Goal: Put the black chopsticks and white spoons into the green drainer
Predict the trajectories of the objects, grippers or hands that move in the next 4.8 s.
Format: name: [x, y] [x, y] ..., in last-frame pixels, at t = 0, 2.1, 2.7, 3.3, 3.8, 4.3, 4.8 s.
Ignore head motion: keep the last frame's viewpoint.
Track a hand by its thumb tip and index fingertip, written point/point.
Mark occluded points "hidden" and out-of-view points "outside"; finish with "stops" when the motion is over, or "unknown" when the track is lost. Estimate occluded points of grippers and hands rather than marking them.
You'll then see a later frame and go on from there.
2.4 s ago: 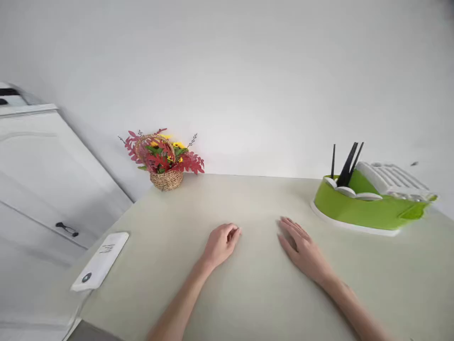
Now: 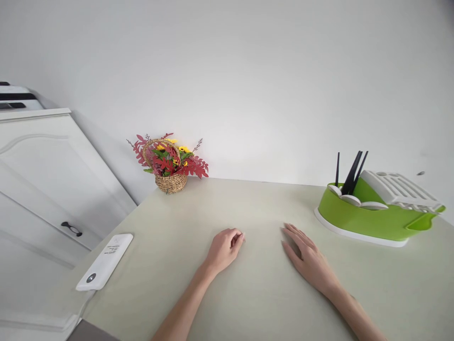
green drainer with white rack: [375, 212] [359, 213] [283, 223] [264, 238] stops
bunch of black chopsticks: [352, 176] [352, 176] [352, 176] [247, 214] [209, 179] [165, 246] [166, 261]
left hand: [244, 235]/[244, 244] [242, 236]/[243, 245] [221, 207]/[224, 213] [262, 182]/[259, 188] [174, 146]/[187, 149] [187, 197]/[188, 203] [186, 216]/[187, 219]
right hand: [285, 244]/[283, 229] [349, 233]/[384, 222] [289, 257]/[296, 235] [297, 317]/[307, 278] [300, 319]/[303, 283] [299, 321]/[300, 287] [300, 319]/[298, 289]

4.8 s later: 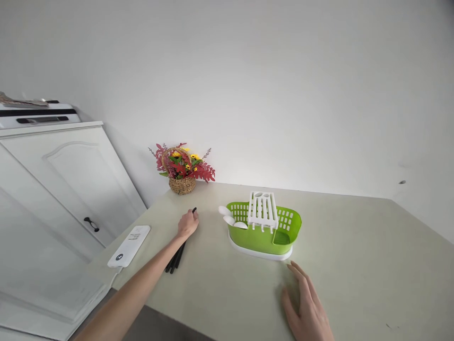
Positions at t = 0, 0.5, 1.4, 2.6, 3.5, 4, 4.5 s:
bunch of white spoons: [231, 219] [231, 219] [238, 222] [235, 204] [201, 237] [202, 244] [202, 244]
left hand: [196, 212]/[197, 215] [198, 217]/[197, 216] [251, 226]/[246, 222] [240, 193]/[234, 200] [216, 218]/[202, 224] [217, 220]/[207, 224] [219, 218]/[207, 217]
right hand: [287, 287]/[287, 267] [286, 287]/[285, 269] [285, 285]/[283, 266] [286, 284]/[283, 267] [286, 287]/[283, 270] [287, 288]/[282, 273] [287, 289]/[282, 275]

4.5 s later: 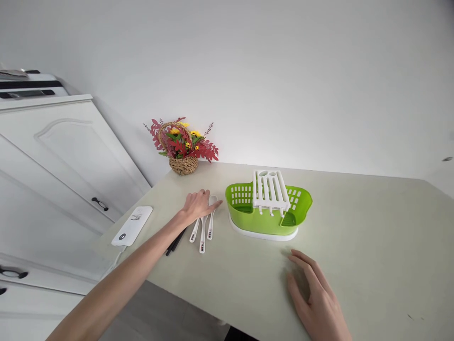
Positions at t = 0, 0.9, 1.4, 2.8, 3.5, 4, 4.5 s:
green drainer with white rack: [267, 209] [247, 184] [217, 176] [211, 178] stops
left hand: [220, 200]/[208, 198] [251, 174]/[254, 161] [216, 168]/[218, 156] [253, 276]/[247, 292] stops
right hand: [293, 275]/[288, 259] [292, 274]/[287, 259] [291, 277]/[285, 260] [299, 289]/[301, 304] [299, 292]/[311, 308] [307, 294]/[316, 311] [306, 298]/[318, 317]

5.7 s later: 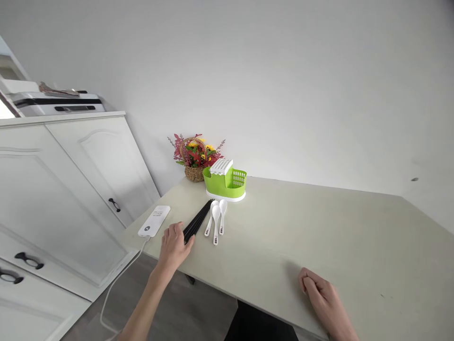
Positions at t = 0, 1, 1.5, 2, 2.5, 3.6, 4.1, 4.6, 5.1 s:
bunch of black chopsticks: [196, 223] [198, 212] [202, 199] [285, 212] [279, 214] [276, 238] [281, 239] stops
left hand: [191, 236]/[185, 225] [195, 225]/[194, 215] [204, 209]/[205, 214] [279, 227]/[271, 239] [282, 238]/[276, 249] [276, 252]/[272, 242] [272, 242]/[265, 234] [217, 220]/[205, 225] [215, 221]/[212, 224]
right hand: [302, 280]/[310, 294] [301, 280]/[308, 296] [298, 275]/[300, 289] [263, 198]/[265, 212] [262, 203]/[273, 222] [272, 218]/[277, 214] [283, 221]/[284, 218] [302, 258]/[299, 257] [302, 259]/[298, 259]

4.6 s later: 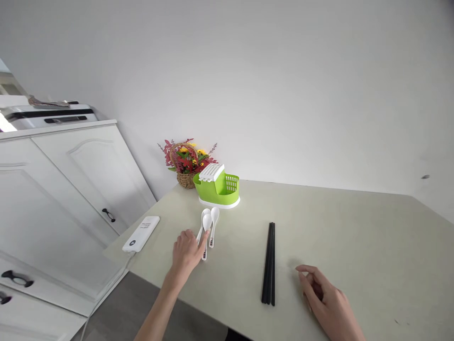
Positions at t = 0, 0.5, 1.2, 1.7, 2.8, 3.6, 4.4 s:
green drainer with white rack: [217, 188] [217, 188] [217, 188] [217, 188] [238, 187] [299, 198] [294, 198]
bunch of white spoons: [207, 228] [205, 223] [303, 244] [299, 244] [303, 258] stops
left hand: [206, 233]/[195, 238] [206, 233]/[203, 236] [305, 265]/[300, 270] [299, 276]/[301, 276] [242, 175]/[238, 167] [283, 187]/[283, 180] [267, 251]/[261, 258]
right hand: [299, 278]/[297, 274] [299, 279]/[296, 277] [295, 229]/[296, 221] [299, 232]/[293, 229] [324, 240]/[323, 234] [345, 249]/[341, 247] [346, 252]/[342, 250]

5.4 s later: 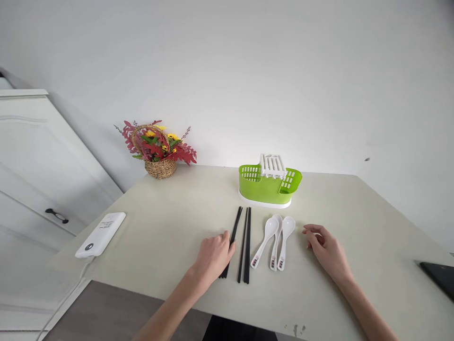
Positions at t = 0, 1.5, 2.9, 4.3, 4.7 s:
pair of black chopsticks: [232, 241] [230, 237] [232, 185] [253, 162] [253, 162]
left hand: [233, 243]/[228, 246] [228, 240]/[227, 251] [216, 246]/[221, 244] [216, 246]/[219, 251] [217, 247]/[220, 251]
right hand: [308, 232]/[305, 230] [308, 232]/[305, 232] [234, 160]/[245, 177] [257, 176]/[256, 177] [255, 228]/[256, 232]

